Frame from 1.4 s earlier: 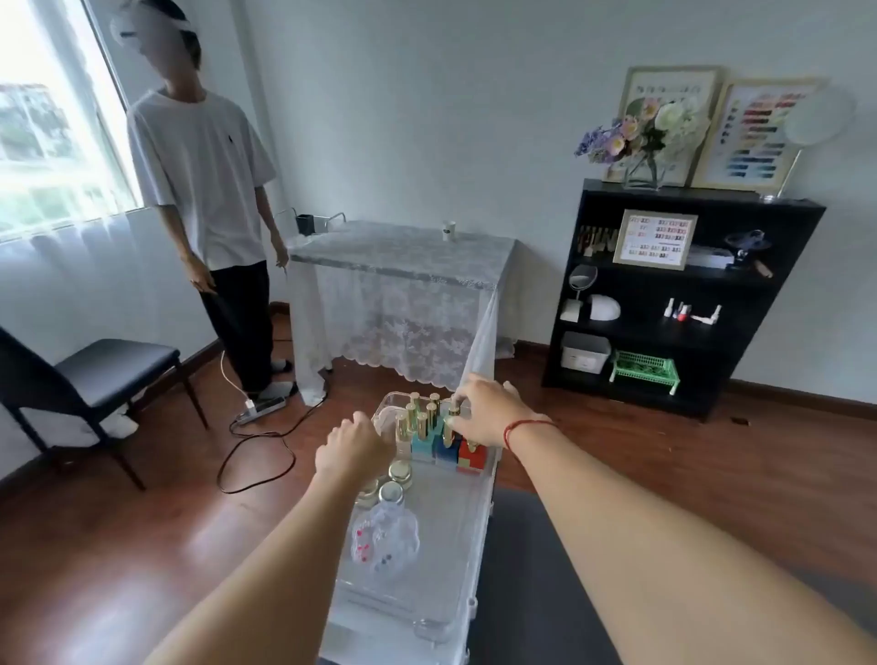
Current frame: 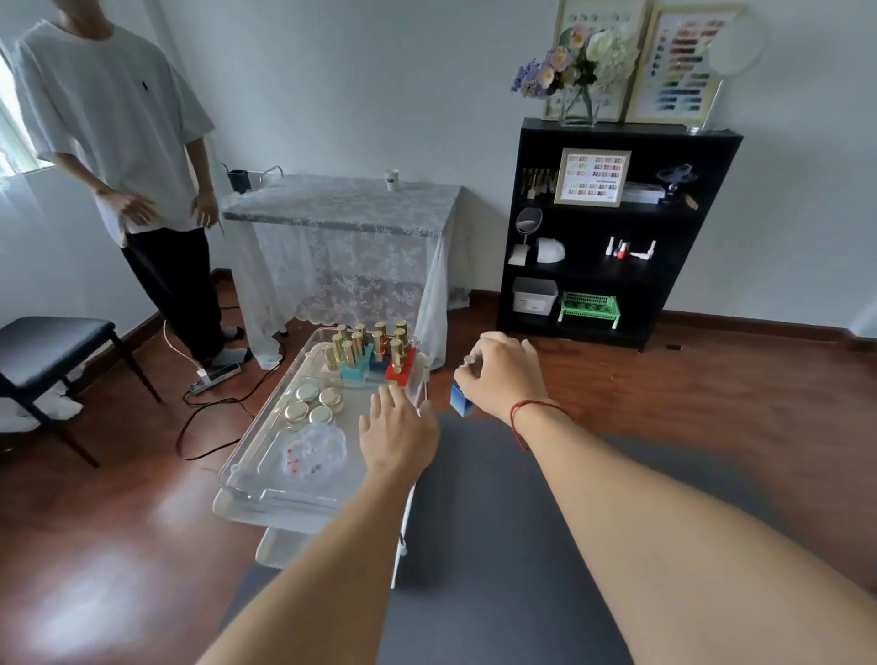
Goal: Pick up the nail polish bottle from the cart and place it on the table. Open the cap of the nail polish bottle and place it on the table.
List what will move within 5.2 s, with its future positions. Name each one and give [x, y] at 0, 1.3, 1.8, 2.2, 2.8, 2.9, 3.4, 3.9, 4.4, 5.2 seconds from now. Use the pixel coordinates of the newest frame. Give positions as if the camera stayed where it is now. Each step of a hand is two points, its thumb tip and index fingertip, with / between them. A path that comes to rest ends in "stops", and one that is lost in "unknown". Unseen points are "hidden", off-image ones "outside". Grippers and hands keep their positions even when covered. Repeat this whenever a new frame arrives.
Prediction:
blue nail polish bottle: [462, 398] [506, 517] [508, 517] [508, 513] [538, 518] [544, 504] [547, 478] [547, 479] stops
gold nail polish cap with brush: [471, 365] [510, 497] [508, 495] [512, 487] [544, 491] [549, 478] [552, 454] stops
left hand: [423, 397]/[395, 385] [441, 408]/[411, 373] [462, 494]/[466, 493] [480, 499]/[497, 488] [524, 528]/[526, 507] [532, 516]/[534, 495] [538, 484]/[540, 473] [539, 466]/[537, 440] [553, 468]/[560, 453] [552, 474]/[558, 443]
right hand: [465, 367]/[476, 374] [517, 495]/[516, 487] [502, 535]/[514, 512] [507, 523]/[514, 506] [543, 529]/[545, 503] [548, 515]/[549, 489] [552, 487]/[555, 461] [551, 486]/[551, 458] [551, 483]/[546, 458] [555, 481]/[555, 456]

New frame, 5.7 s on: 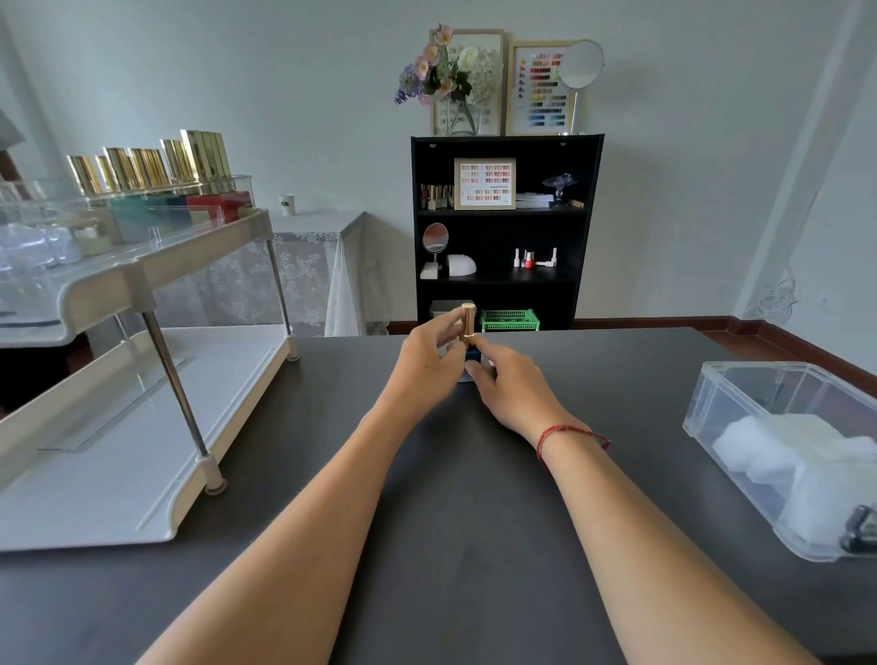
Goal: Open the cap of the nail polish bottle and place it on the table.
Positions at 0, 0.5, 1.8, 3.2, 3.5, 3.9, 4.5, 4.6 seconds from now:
blue nail polish bottle: [471, 361] [471, 362] [465, 363] [475, 363] [474, 362] [491, 361] stops
gold nail polish cap with brush: [469, 319] [467, 320] [436, 299] [410, 340] [402, 346] [395, 348] stops
left hand: [456, 343]/[469, 305] [471, 340]/[470, 310] [451, 306]/[441, 295] [417, 348]/[402, 328] [413, 354]/[400, 336] [405, 362]/[403, 367] [406, 369]/[403, 382] [406, 369]/[403, 383]
right hand: [468, 359]/[465, 332] [468, 359]/[461, 341] [467, 362]/[472, 332] [480, 359]/[485, 332] [480, 359]/[482, 332] [496, 354]/[499, 329] [500, 355]/[503, 326] [500, 356]/[508, 322]

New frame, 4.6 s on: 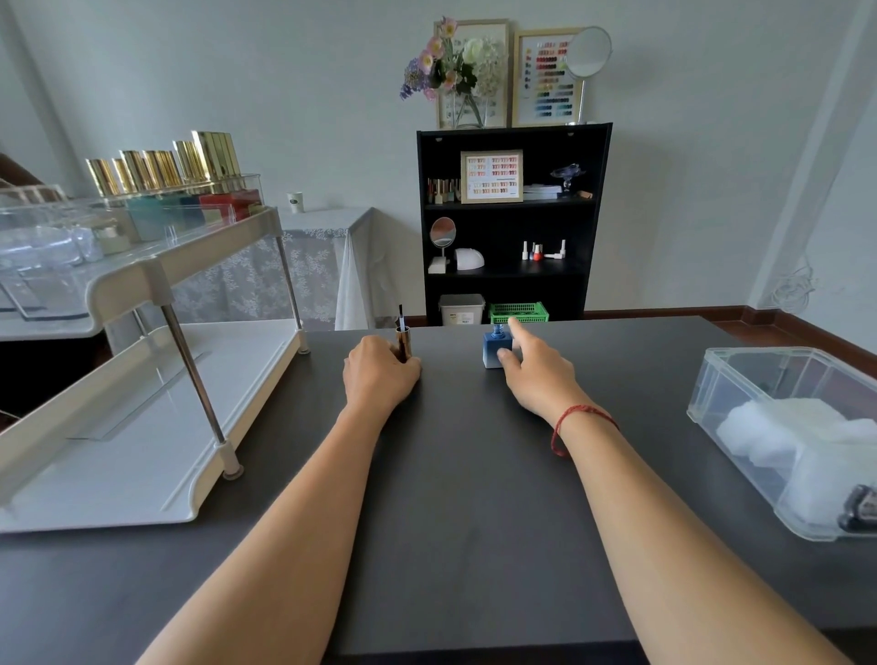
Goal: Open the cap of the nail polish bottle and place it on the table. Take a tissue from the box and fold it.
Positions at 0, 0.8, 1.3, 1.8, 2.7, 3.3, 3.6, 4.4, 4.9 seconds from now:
clear plastic tissue box: [795, 437] [795, 437] [795, 437] [822, 447] [752, 490] stops
white square tissue: hidden hidden hidden hidden hidden [671, 386] [681, 384] [689, 384] [714, 385]
left hand: [413, 360]/[410, 373] [459, 414]/[416, 408] [544, 446]/[491, 402] [563, 431]/[516, 413] [662, 360]/[663, 375] [664, 390]/[646, 399] [646, 389]/[641, 402] [680, 367]/[673, 389] [656, 378]/[655, 390]
right hand: [505, 346]/[513, 313] [550, 422]/[560, 392] [607, 416]/[589, 386] [854, 390]/[857, 424] [692, 371]/[701, 406] [684, 396]/[738, 413] [705, 394]/[718, 399] [690, 392]/[713, 413] [746, 385]/[784, 408]

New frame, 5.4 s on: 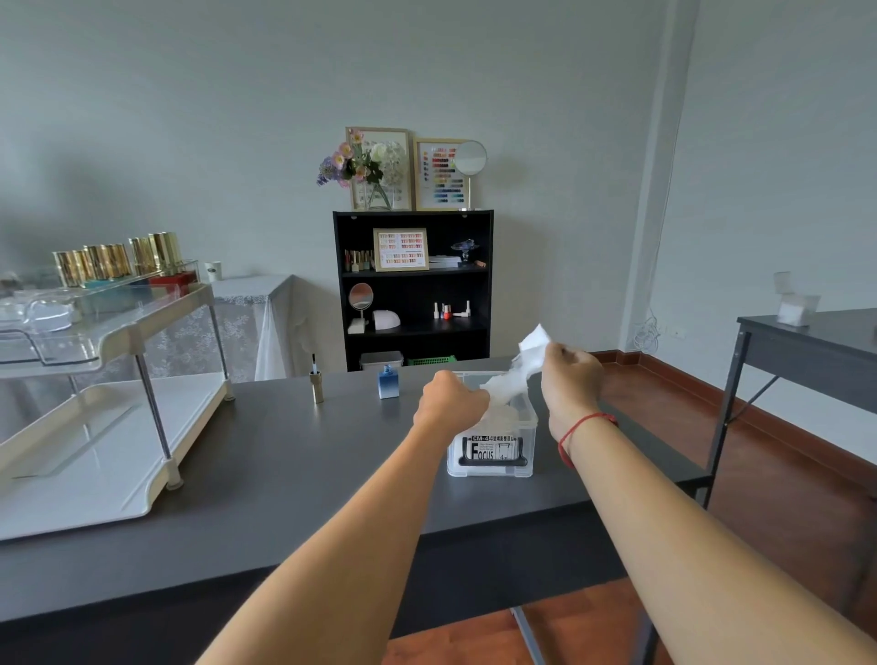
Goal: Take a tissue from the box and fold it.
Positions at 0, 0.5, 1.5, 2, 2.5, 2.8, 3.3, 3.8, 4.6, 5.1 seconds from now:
clear plastic tissue box: [492, 429] [492, 429] [492, 429] [492, 429] [492, 429] [533, 425] [529, 411] stops
white square tissue: [532, 351] [547, 316] [503, 324] [501, 357] [507, 358] [541, 339] [453, 324] [372, 344] [401, 356] [416, 374]
left hand: [475, 398]/[465, 402] [483, 398]/[463, 400] [494, 369]/[485, 338] [484, 350]/[487, 345] [464, 351]/[467, 369] [492, 355]/[505, 380] [444, 321]/[445, 345] [359, 345]/[374, 359] [388, 359]/[393, 382] [401, 372]/[409, 381]
right hand: [557, 347]/[555, 359] [569, 318]/[555, 322] [529, 320]/[521, 318] [524, 349]/[510, 352] [525, 360]/[519, 360] [559, 344]/[547, 347] [457, 307]/[452, 323] [375, 362]/[370, 343] [399, 358]/[399, 351] [432, 364]/[416, 368]

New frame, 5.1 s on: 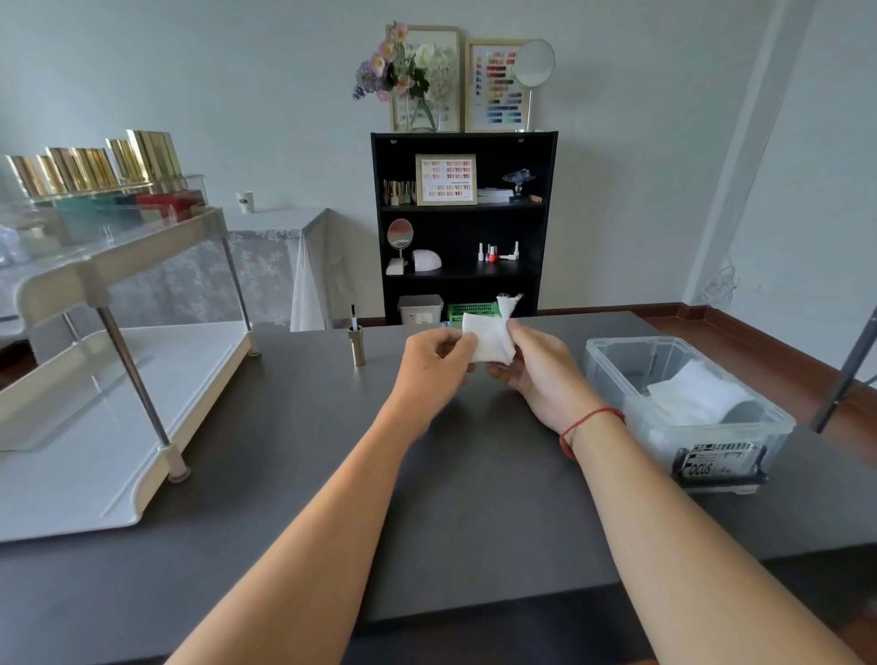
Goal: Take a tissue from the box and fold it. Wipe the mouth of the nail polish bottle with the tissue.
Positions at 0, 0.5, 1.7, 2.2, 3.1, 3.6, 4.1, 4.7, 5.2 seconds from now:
white square tissue: [488, 337] [479, 339] [481, 337] [487, 328] [484, 345] [481, 340] [477, 335] [489, 321] [451, 321]
torn white tissue scrap: hidden hidden hidden [457, 313] [476, 293] [634, 353] [639, 358] stops
left hand: [469, 334]/[480, 348] [463, 331]/[478, 341] [458, 336]/[452, 321] [475, 330]/[476, 340] [490, 306]/[491, 308] [636, 337]/[614, 360] [472, 317]/[445, 302] [440, 341]/[414, 304] [452, 347]/[452, 341]
right hand: [509, 324]/[486, 328] [490, 327]/[484, 325] [499, 325]/[507, 315] [511, 317]/[514, 307] [495, 331]/[495, 325] unknown

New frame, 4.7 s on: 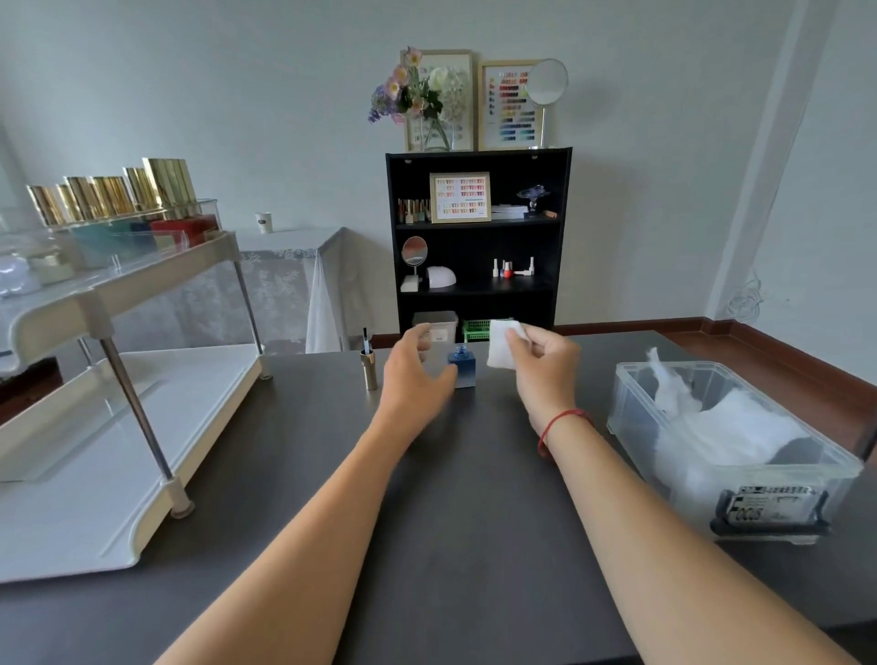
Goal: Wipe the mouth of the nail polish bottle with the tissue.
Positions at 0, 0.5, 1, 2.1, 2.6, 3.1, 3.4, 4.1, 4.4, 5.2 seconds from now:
white square tissue: [506, 344] [465, 345] [464, 347] [460, 350] stops
left hand: [454, 365]/[427, 327] [467, 371]/[467, 365] [467, 372]/[468, 364] [471, 382]/[472, 369] [465, 377]/[463, 369] [464, 381]/[464, 371] [466, 381]/[455, 371] [459, 382]/[457, 373] [458, 381]/[454, 379] [455, 386]/[451, 372]
right hand: [515, 331]/[509, 343] [468, 347]/[460, 364] [466, 356]/[465, 341] [464, 357]/[461, 345] stops

